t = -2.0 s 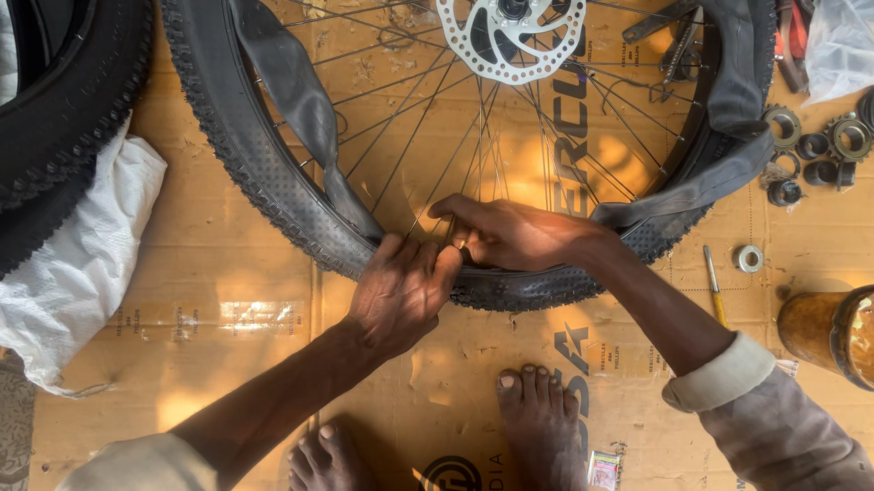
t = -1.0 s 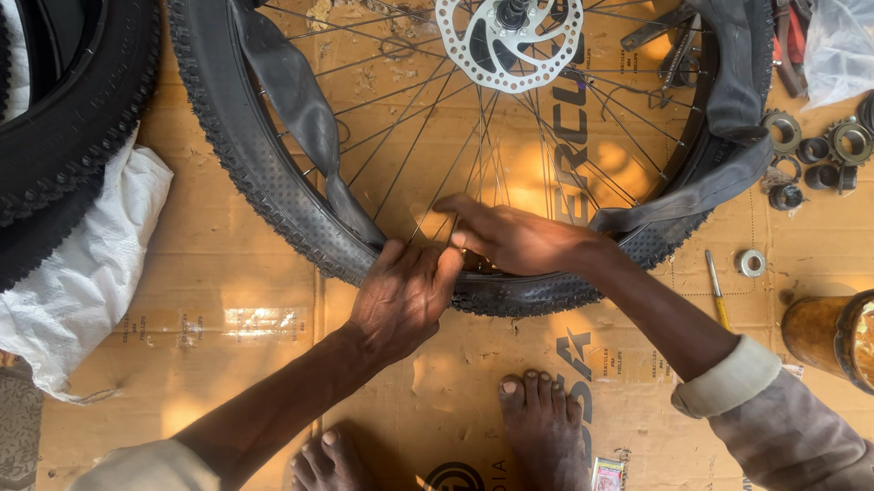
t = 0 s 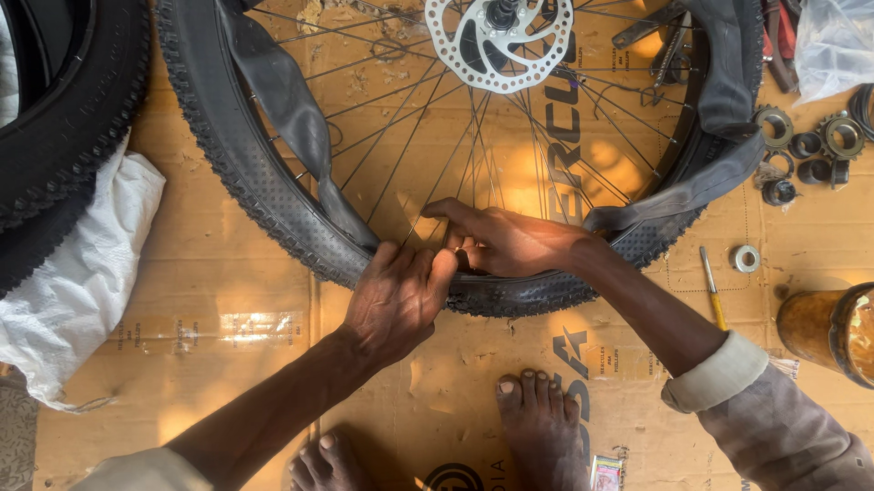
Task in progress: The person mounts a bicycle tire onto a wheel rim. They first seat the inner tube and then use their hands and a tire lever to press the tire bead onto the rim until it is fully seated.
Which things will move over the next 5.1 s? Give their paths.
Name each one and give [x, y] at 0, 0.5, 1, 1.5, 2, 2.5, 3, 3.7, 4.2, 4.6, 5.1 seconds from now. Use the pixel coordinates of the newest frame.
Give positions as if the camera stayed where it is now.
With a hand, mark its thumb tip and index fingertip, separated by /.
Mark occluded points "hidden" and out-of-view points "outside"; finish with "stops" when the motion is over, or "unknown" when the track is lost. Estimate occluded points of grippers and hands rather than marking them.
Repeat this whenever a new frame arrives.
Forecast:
bicycle wheel with knobby black tire and disc rotor: [492, 27] [493, 29] [487, 27] [478, 32] [468, 35] stops
dark gray rubber inner tube: [684, 194] [688, 199] [681, 195] [681, 195] [658, 197] [659, 199] [655, 201] [655, 202] [652, 203] [664, 205] [664, 210]
left hand: [417, 291]/[436, 274] [418, 297]/[439, 272] [429, 276]/[429, 274] [406, 297]/[425, 276] [398, 300]/[421, 262] [399, 296]/[423, 259] [399, 295]/[419, 272] [395, 298]/[416, 274] [395, 297]/[414, 274] [396, 296]/[415, 283] [392, 307]/[413, 289]
right hand: [472, 253]/[427, 212] [459, 248]/[435, 210] [706, 316]/[704, 302] [577, 274]/[569, 257] [454, 251]/[444, 250] [463, 261]/[445, 260] [455, 261]/[428, 240] [451, 255]/[412, 230] [450, 261]/[411, 231] stops

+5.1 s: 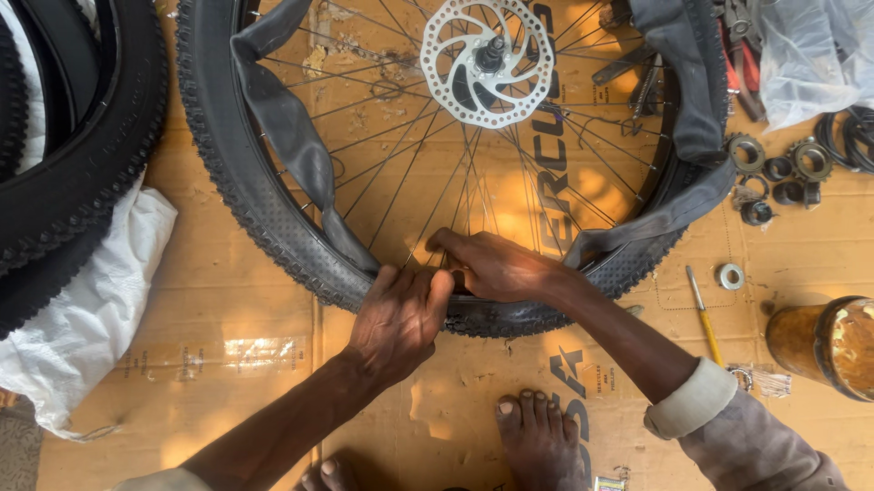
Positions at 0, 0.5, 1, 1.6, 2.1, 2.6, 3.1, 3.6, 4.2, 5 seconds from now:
bicycle wheel with knobby black tire and disc rotor: [479, 65] [479, 77] [481, 73] [497, 97] [506, 93] [491, 86] [477, 80] [481, 82] [476, 88] [493, 89]
dark gray rubber inner tube: [668, 215] [671, 228] [684, 227] [687, 275] [793, 197] [804, 207] [741, 213] [746, 227] [746, 222] [674, 180]
left hand: [414, 314]/[436, 295] [410, 326]/[431, 309] [425, 325]/[442, 290] [363, 356]/[398, 275] [425, 338]/[410, 307] [452, 312]/[442, 292] [420, 294]/[440, 280] [417, 368]/[427, 301] [417, 361]/[433, 309] [392, 335]/[381, 275]
right hand: [469, 271]/[429, 240] [464, 277]/[432, 255] [459, 282]/[436, 257] [701, 131]/[762, 104] [812, 73]/[811, 76] [610, 238]/[612, 198] [567, 298]/[522, 291] [535, 371]/[511, 311] [538, 372]/[522, 327] [684, 166]/[715, 145]

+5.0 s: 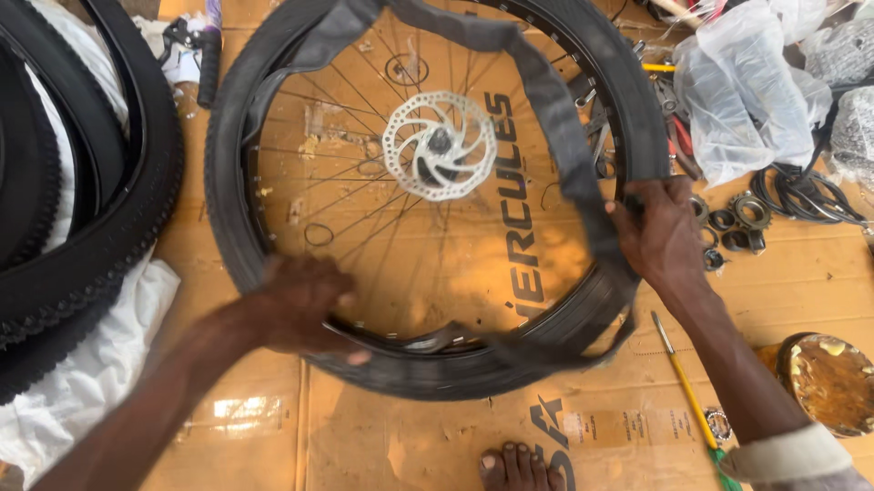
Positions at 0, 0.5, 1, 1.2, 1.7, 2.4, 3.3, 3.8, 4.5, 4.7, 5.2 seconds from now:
dark gray rubber inner tube: [594, 218] [691, 176] [677, 220] [664, 226] [662, 218] [655, 217] [548, 169] [634, 230] [630, 235] [625, 236] [615, 234]
left hand: [356, 367]/[350, 314] [398, 342]/[393, 328] [409, 337]/[406, 327] [406, 349]/[401, 337] [379, 391]/[394, 326] [362, 382]/[380, 346] [307, 349]/[315, 296] [396, 324]/[411, 293] [383, 317]/[379, 317] [379, 346]/[377, 321] [350, 373]/[374, 316]
right hand: [610, 208]/[633, 190] [719, 145]/[713, 131] [555, 268]/[570, 229] [491, 346]/[459, 327] [501, 351]/[464, 327] [485, 389]/[466, 345] [567, 238]/[569, 187] [633, 224]/[695, 168] [504, 315]/[481, 299] [502, 320]/[474, 311] [475, 389]/[470, 335]

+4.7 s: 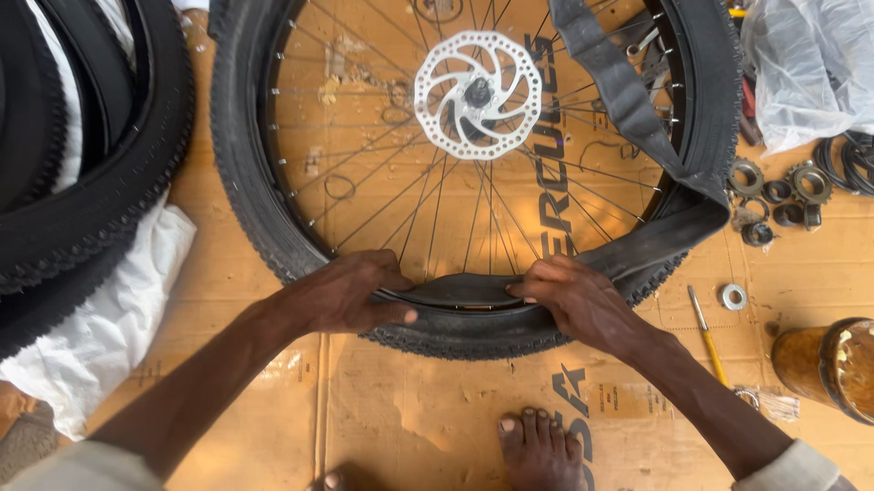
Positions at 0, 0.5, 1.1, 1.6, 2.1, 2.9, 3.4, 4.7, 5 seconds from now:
dark gray rubber inner tube: [699, 215] [687, 212] [684, 218] [628, 201] [672, 196] [652, 191] [637, 178] [649, 196] [648, 200]
left hand: [410, 321]/[406, 292] [375, 345]/[402, 286] [373, 359]/[407, 314] [406, 345]/[399, 282] [486, 327]/[478, 302] [437, 365]/[443, 301] [423, 353]/[441, 315] [410, 361]/[424, 312] [399, 365]/[413, 337]
right hand: [540, 297]/[510, 286] [509, 370]/[506, 312] [526, 395]/[498, 338] [629, 246]/[616, 212] [568, 293]/[563, 268] [561, 350]/[532, 299] [555, 365]/[549, 325] [556, 378]/[513, 309] [554, 376]/[514, 319]

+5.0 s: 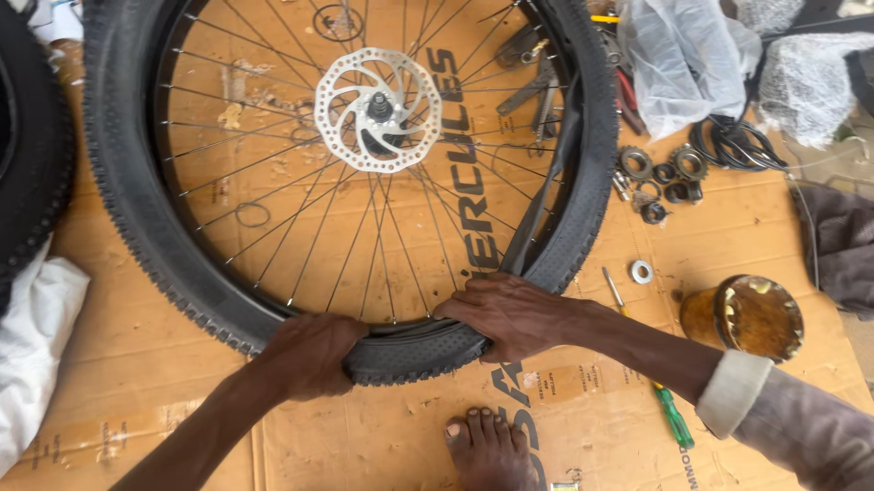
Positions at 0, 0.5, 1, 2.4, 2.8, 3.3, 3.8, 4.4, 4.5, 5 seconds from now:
dark gray rubber inner tube: [550, 184] [555, 184] [554, 199] [534, 245] [535, 253] [541, 226] hidden hidden hidden hidden
left hand: [335, 381]/[347, 350] [355, 385]/[377, 329] [327, 387]/[358, 346] [322, 382]/[350, 337] [346, 382]/[356, 344] [294, 373]/[315, 321] [290, 378]/[315, 331] [464, 344]/[439, 307] [473, 337]/[441, 279] [293, 377]/[307, 309]
right hand: [490, 364]/[444, 315] [495, 364]/[467, 330] [419, 377]/[395, 330] [469, 366]/[444, 326] [412, 397]/[387, 331] [462, 361]/[454, 323] [503, 345]/[490, 299] [476, 329]/[458, 288] [459, 344]/[443, 297] [430, 377]/[409, 316]

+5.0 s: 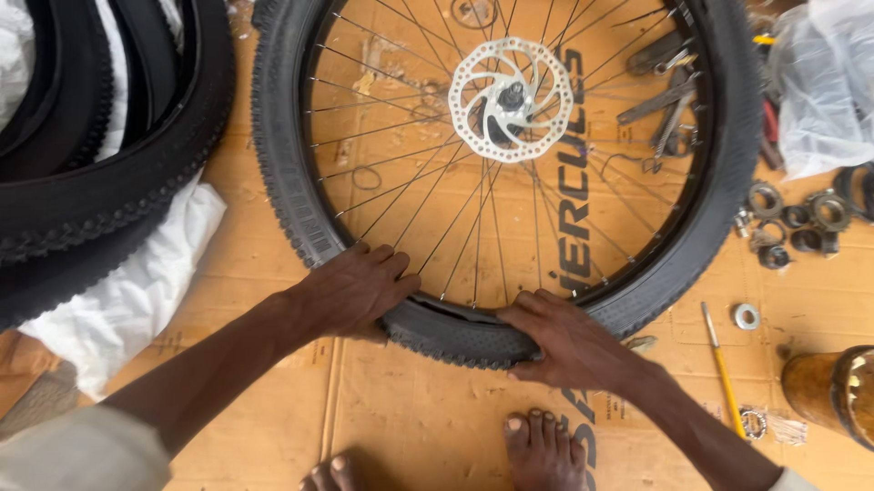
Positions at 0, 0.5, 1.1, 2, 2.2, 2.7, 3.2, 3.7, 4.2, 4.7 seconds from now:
bicycle wheel with knobby black tire and disc rotor: [509, 108] [512, 116] [519, 114] [488, 111] [493, 108] [495, 104] [484, 109] [487, 112] [483, 103] [486, 100]
left hand: [382, 346]/[408, 285] [397, 357]/[404, 304] [366, 241]/[347, 250] [301, 178]/[293, 179] [296, 162]/[293, 163] [297, 159]/[291, 163] [288, 122]/[263, 124] [289, 117]/[263, 117] [279, 122]/[263, 119] [289, 132]/[300, 146]
right hand: [515, 382]/[502, 314] [517, 396]/[498, 333] [431, 353]/[431, 311] [409, 307]/[417, 269] [450, 311]/[461, 285] [443, 314]/[450, 296] [470, 362]/[472, 294] [469, 348]/[472, 310] [447, 306]/[438, 284] [445, 311]/[428, 286]

